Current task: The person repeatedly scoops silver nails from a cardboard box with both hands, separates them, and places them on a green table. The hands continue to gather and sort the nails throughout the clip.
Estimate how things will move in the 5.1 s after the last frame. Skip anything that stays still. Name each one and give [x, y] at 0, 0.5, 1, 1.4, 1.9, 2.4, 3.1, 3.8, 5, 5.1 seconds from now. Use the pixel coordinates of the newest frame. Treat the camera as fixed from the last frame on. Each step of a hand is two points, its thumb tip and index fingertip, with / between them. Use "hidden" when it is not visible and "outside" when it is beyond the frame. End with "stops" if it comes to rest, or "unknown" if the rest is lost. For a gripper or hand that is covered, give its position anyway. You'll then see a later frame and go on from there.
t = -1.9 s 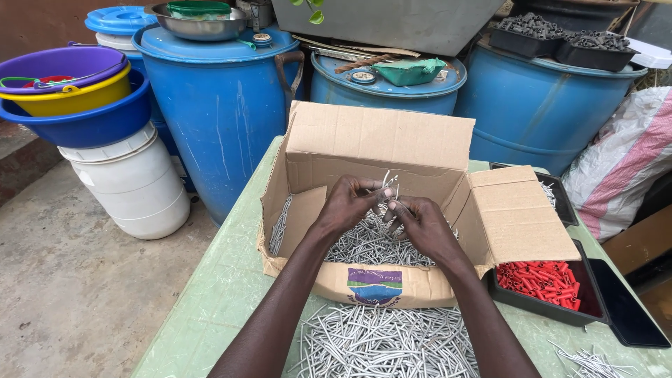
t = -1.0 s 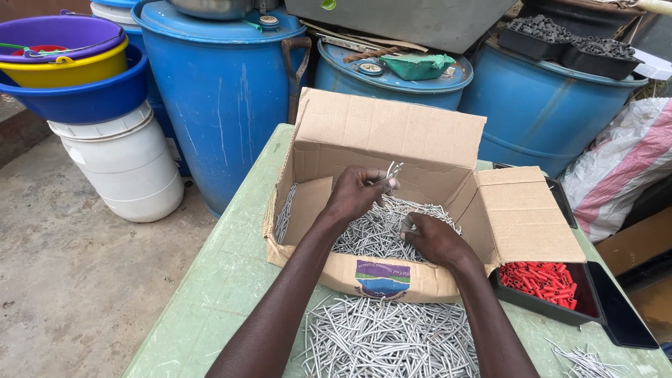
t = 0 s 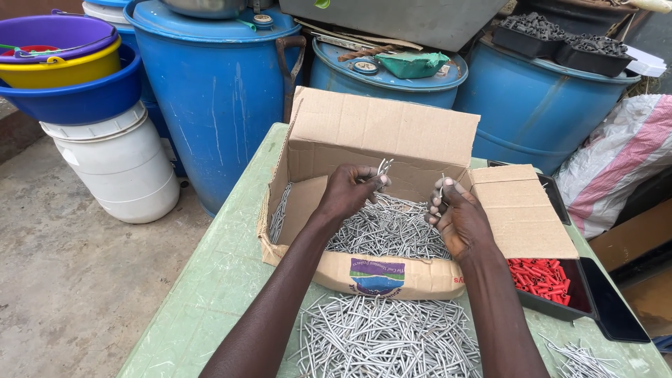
bunch of silver nails: [382, 171] [382, 171] [385, 172] [386, 173] [384, 177] [388, 182] [368, 172] [370, 169] [383, 166] [395, 181]
few silver nails: [440, 191] [415, 177] [402, 196] [435, 179] [645, 368] hidden hidden hidden hidden hidden
left hand: [384, 182]/[385, 173] [381, 183]/[386, 174] [382, 185]/[389, 176] [384, 184]/[390, 176] [386, 188]/[387, 185] [390, 197]/[394, 195] [368, 181]/[363, 191] [369, 177]/[380, 179] [388, 173]/[393, 178] [398, 185]/[405, 189]
right hand: [445, 180]/[434, 183] [403, 179]/[409, 188] [400, 207]/[395, 193] [443, 187]/[439, 194] [640, 375]/outside [626, 371]/[622, 345] [392, 210]/[391, 197] [399, 193]/[391, 192] [412, 186]/[397, 195] [412, 181]/[392, 191]

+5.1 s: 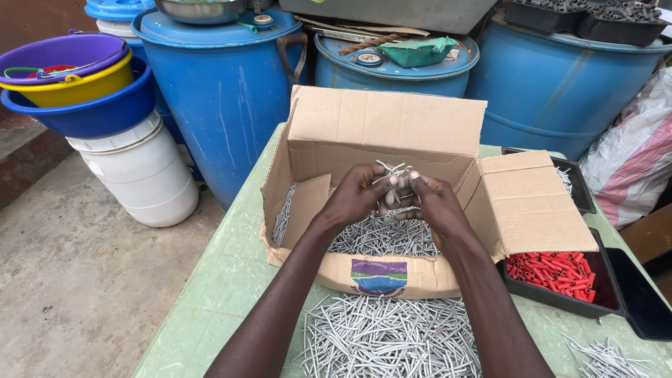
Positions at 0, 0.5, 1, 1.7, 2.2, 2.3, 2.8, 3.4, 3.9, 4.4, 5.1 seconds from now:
bunch of silver nails: [393, 174] [390, 179] [403, 193] [399, 197] [413, 203] [404, 202] [401, 189] [430, 187] [448, 193] [436, 199] [397, 209]
left hand: [396, 179]/[404, 183] [383, 181]/[391, 188] [383, 185]/[389, 195] [395, 212]/[398, 221] [382, 191]/[388, 198] [380, 184]/[382, 195] [390, 198]/[390, 205] [407, 206]/[403, 203] [395, 233]/[397, 228] [391, 214]/[398, 211] [391, 199]/[399, 185]
right hand: [410, 174]/[391, 186] [396, 174]/[386, 193] [404, 181]/[390, 184] [389, 181]/[389, 191] [418, 183]/[408, 188] [403, 179]/[389, 189] [398, 184]/[395, 184] [434, 178]/[425, 177] [449, 174]/[440, 177] [421, 189]/[408, 199] [396, 205]/[395, 219]

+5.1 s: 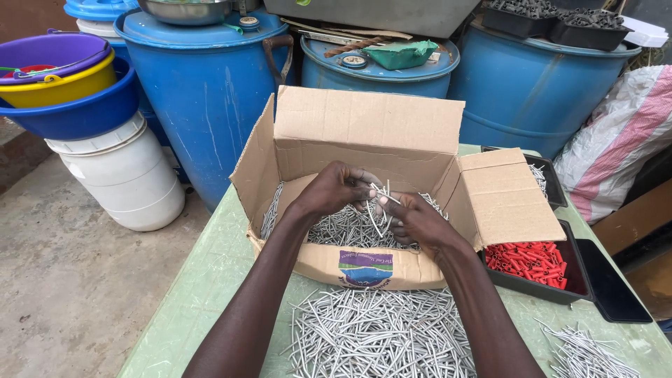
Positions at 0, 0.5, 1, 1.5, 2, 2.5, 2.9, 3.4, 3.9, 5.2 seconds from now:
bunch of silver nails: [381, 205] [395, 200] [385, 204] [357, 251] hidden hidden hidden hidden hidden hidden
bunch of silver nails: hidden hidden hidden hidden hidden hidden hidden [387, 198] [388, 183] [353, 176]
left hand: [375, 196]/[382, 182] [386, 192]/[389, 174] [384, 188]/[386, 177] [356, 172]/[357, 162] [345, 186]/[349, 181] [344, 183]/[348, 181] [345, 184]/[352, 181] [360, 182]/[365, 178] [383, 201]/[391, 198] [354, 173]/[362, 168]
right hand: [379, 201]/[379, 214] [393, 185]/[384, 196] [370, 199]/[368, 213] [366, 264]/[365, 267] [393, 223]/[381, 198] [361, 225]/[355, 203] [360, 240]/[349, 205] [383, 206]/[382, 201] [388, 186]/[387, 182] [358, 192]/[360, 197]

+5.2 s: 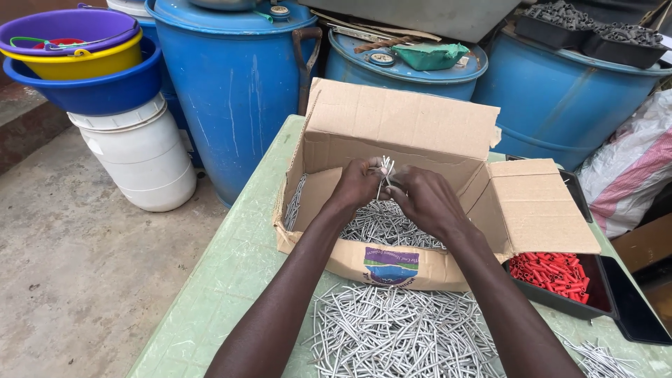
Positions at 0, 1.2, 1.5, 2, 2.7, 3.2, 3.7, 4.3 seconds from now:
bunch of silver nails: [384, 173] [366, 173] [366, 159] [388, 171] [402, 191] [409, 194] [386, 184] [424, 185]
left hand: [384, 170]/[391, 166] [370, 151]/[378, 161] [370, 153]/[376, 162] [400, 178]/[399, 188] [399, 177]/[406, 179] [379, 148]/[393, 158] [379, 154]/[392, 170] [408, 146]/[414, 165]
right hand: [390, 189]/[391, 194] [387, 233]/[388, 225] [410, 206]/[405, 212] [416, 186]/[405, 187] [406, 193]/[392, 194] [407, 179]/[398, 187] [396, 179]/[387, 184] [419, 171]/[419, 184]

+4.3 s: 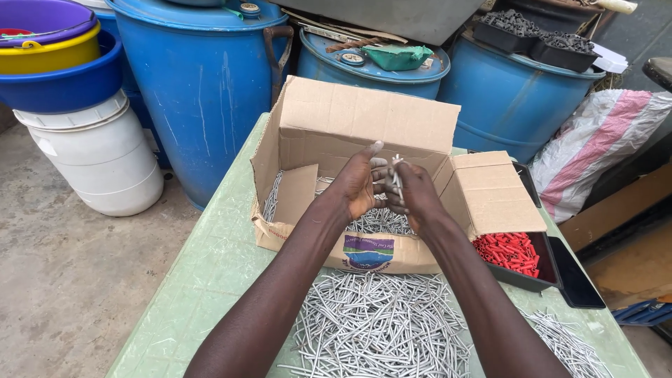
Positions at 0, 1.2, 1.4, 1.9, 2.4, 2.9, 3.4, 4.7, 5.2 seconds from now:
bunch of silver nails: hidden hidden hidden hidden hidden [400, 182] [400, 182] [368, 176] [358, 170]
left hand: [381, 142]/[387, 161] [378, 169]/[377, 165] [379, 171]/[379, 166] [381, 173]/[384, 169] [370, 167]/[373, 160] [377, 166]/[385, 162] [392, 195]/[399, 183] [366, 175]/[378, 168] [359, 168]/[366, 157]
right hand: [392, 166]/[392, 178] [418, 236]/[399, 209] [416, 233]/[401, 214] [412, 242]/[390, 209] [374, 219]/[372, 194] [394, 196]/[392, 186] [401, 179]/[400, 174] [401, 181]/[391, 177] [369, 199]/[363, 203]

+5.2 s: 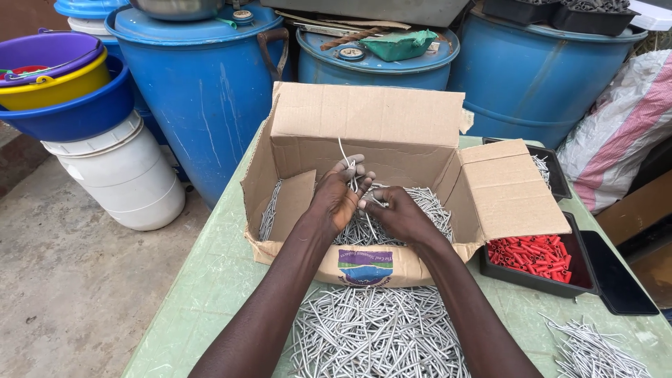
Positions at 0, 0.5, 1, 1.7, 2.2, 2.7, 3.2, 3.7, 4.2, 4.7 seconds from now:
bunch of silver nails: [351, 173] [361, 172] [373, 177] [377, 175] [393, 193] [410, 177] [417, 192] [419, 172] [375, 196] [376, 198]
left hand: [354, 171]/[361, 158] [363, 170]/[371, 159] [373, 174]/[382, 166] [376, 173]/[386, 170] [346, 160]/[359, 169] [384, 197]/[380, 214] [370, 224]/[379, 217] [360, 184]/[367, 177] [363, 186]/[371, 188] [370, 180]/[377, 180]
right hand: [362, 204]/[357, 209] [407, 171]/[398, 183] [368, 184]/[363, 187] [369, 181]/[369, 190] [386, 172]/[381, 186] [402, 169]/[394, 178] [429, 169]/[416, 182] [408, 171]/[393, 176] [370, 188]/[373, 207] [370, 186]/[374, 200]

